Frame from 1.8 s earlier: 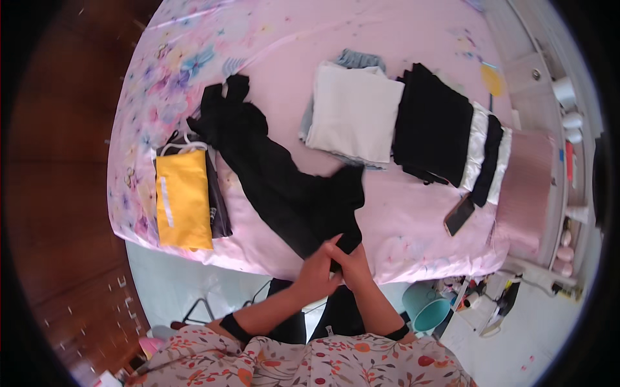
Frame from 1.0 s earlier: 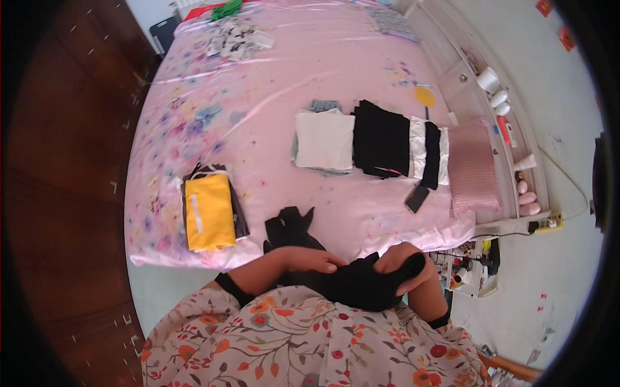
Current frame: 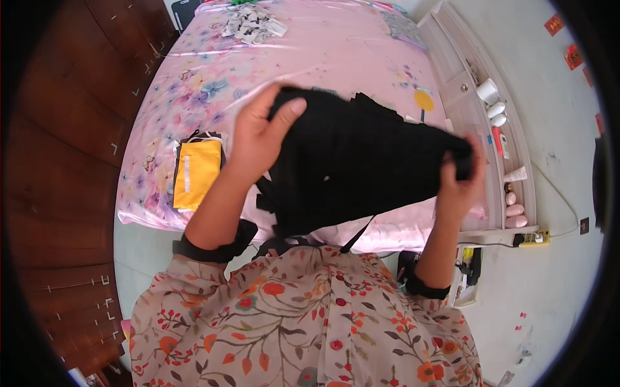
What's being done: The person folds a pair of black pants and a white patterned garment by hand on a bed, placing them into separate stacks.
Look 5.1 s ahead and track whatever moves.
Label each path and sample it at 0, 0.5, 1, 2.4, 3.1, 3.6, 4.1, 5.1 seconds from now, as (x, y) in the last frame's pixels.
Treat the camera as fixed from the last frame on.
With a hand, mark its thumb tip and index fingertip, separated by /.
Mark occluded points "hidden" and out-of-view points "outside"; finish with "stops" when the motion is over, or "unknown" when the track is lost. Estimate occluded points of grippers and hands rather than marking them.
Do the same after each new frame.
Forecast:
black pants: (344, 164) (325, 160) (321, 157) (331, 135) (357, 161) (377, 159) (352, 167) (322, 210)
left hand: (302, 104)/(299, 95) (275, 96)/(280, 96) (280, 114)/(291, 117) (278, 177)/(277, 166) (327, 224)/(308, 189) (311, 204)/(306, 182) (220, 160)/(224, 155) (262, 213)/(253, 196)
right hand: (448, 155)/(467, 136) (406, 155)/(412, 147) (371, 142)/(369, 137) (364, 116)/(379, 80) (363, 122)/(391, 97) (396, 111)/(424, 82) (449, 168)/(450, 161) (396, 220)/(407, 220)

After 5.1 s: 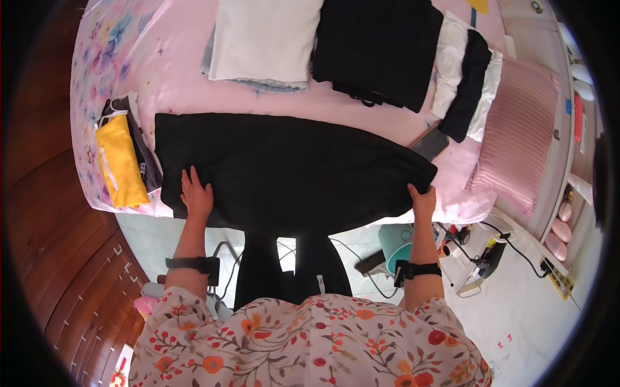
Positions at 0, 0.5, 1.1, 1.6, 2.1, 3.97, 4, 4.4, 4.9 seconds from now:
black pants: (291, 174) (293, 165) (315, 159) (287, 162) (273, 176) (289, 145) (298, 143) (271, 139) (283, 144)
left hand: (207, 186)/(191, 167) (203, 181)/(192, 166) (244, 203)/(236, 192) (222, 214)/(230, 213) (218, 172)/(206, 162) (212, 202)/(209, 195) (215, 209)/(211, 201) (212, 226)/(211, 224) (195, 206)/(191, 204)
right hand: (410, 185)/(428, 184) (444, 179)/(459, 177) (247, 201)/(255, 173) (286, 158)/(289, 151) (272, 209)/(273, 185) (217, 137)/(220, 119) (219, 121)/(224, 103) (198, 97)/(199, 87) (217, 173)/(214, 146)

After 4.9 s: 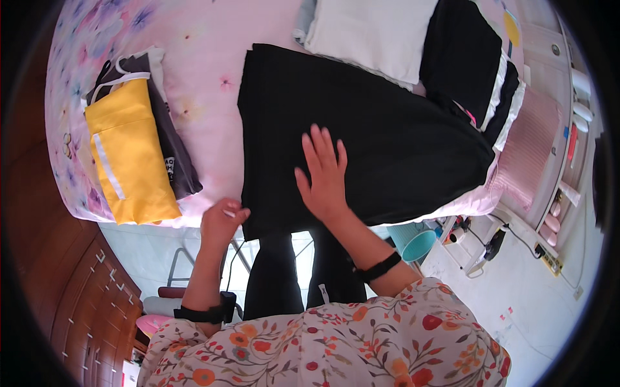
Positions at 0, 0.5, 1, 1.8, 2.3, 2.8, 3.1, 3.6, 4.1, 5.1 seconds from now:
black pants: (358, 140) (355, 148) (360, 156) (378, 148) (420, 156) (408, 158) (412, 158) (404, 159) (433, 163) (399, 155)
left hand: (245, 213)/(237, 210) (260, 163)/(247, 155) (260, 172)/(249, 165) (310, 181)/(290, 156) (377, 208)/(380, 184) (409, 246)/(408, 223) (385, 188)/(389, 180) (371, 155)/(352, 143) (419, 183)/(431, 166) (380, 178)/(367, 172)
right hand: (299, 172)/(306, 138) (346, 213)/(352, 194) (419, 206)/(418, 216) (379, 172)/(376, 163) (396, 125)/(397, 112) (443, 153)/(443, 145) (436, 158)/(448, 147) (470, 183)/(466, 190) (477, 197)/(486, 195) (425, 196)/(426, 183)

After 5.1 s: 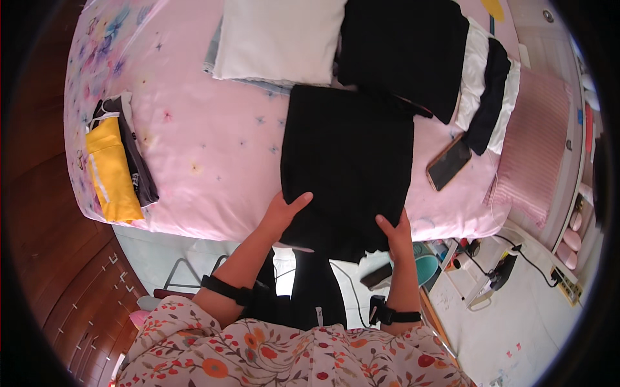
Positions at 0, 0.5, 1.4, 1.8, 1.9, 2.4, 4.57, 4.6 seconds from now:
black pants: (347, 169) (293, 136) (276, 18) (276, 15) (269, 22) (244, 97) (416, 25) (418, 37)
stack of folded white and light blue clothes: (277, 41) (277, 41) (277, 41) (319, 82) (313, 88) (291, 183) (447, 122) (446, 122)
left hand: (309, 195)/(306, 189) (229, 149)/(237, 131) (210, 79)/(201, 85) (232, 57)/(230, 60) (226, 63)/(222, 63) (206, 164)/(200, 155) (361, 45)/(329, 42) (357, 46)/(321, 39)
right hand: (378, 216)/(387, 200) (358, 211)/(364, 172) (330, 70)/(348, 55) (331, 43)/(355, 54) (324, 53)/(351, 56) (298, 140)/(323, 126) (453, 79)/(464, 83) (452, 81)/(469, 86)

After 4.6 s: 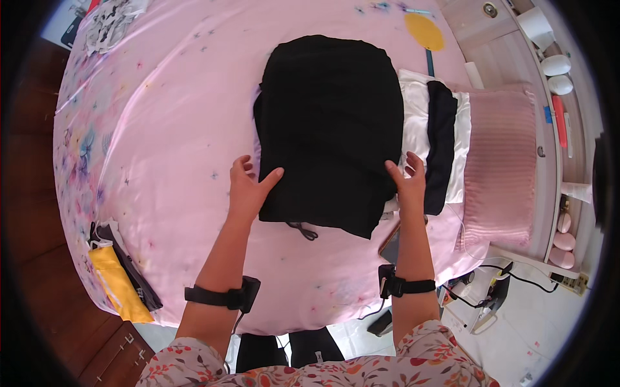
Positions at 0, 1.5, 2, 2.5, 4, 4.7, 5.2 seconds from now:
folded white clothes with black strip: (437, 143) (435, 145) (437, 188) (389, 301) (121, 271) (117, 267) (79, 258)
stack of folded yellow and gray aprons: (121, 278) (121, 278) (121, 278) (121, 278) (121, 278) (155, 321) (117, 287)
left hand: (281, 170)/(253, 162) (408, 199)/(392, 180) (435, 201)/(424, 191) (358, 334)/(348, 268) (127, 301)/(124, 299) (118, 287)/(120, 275) (83, 281)/(76, 272)
right hand: (388, 163)/(411, 154) (435, 182)/(461, 177) (453, 223)/(446, 203) (416, 332)/(439, 284) (145, 290)/(154, 277) (124, 279)/(130, 260) (84, 275)/(86, 248)

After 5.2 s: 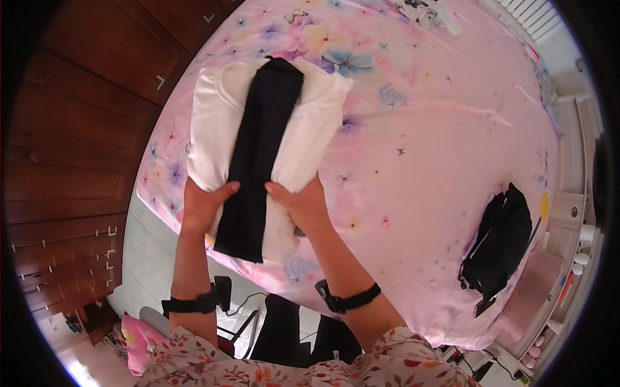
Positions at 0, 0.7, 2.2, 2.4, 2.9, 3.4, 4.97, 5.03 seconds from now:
folded white clothes with black strip: (262, 153) (234, 114) stops
stack of folded yellow and gray aprons: (295, 232) (256, 219) stops
white butterfly-patterned garment: (424, 13) (424, 13) (424, 13) (424, 13) outside (386, 69) outside outside
left hand: (236, 187)/(218, 159) (277, 151)/(271, 127) (347, 63)/(336, 47) (348, 65)/(337, 50) (350, 64)/(338, 49) (342, 73)/(333, 56) unknown
right hand: (270, 186)/(298, 157) (323, 171)/(339, 159) (399, 78)/(406, 66) (409, 52)/(416, 43) (403, 46)/(410, 44) (356, 195)/(364, 180) (411, 375)/(421, 370) (422, 380)/(429, 373)

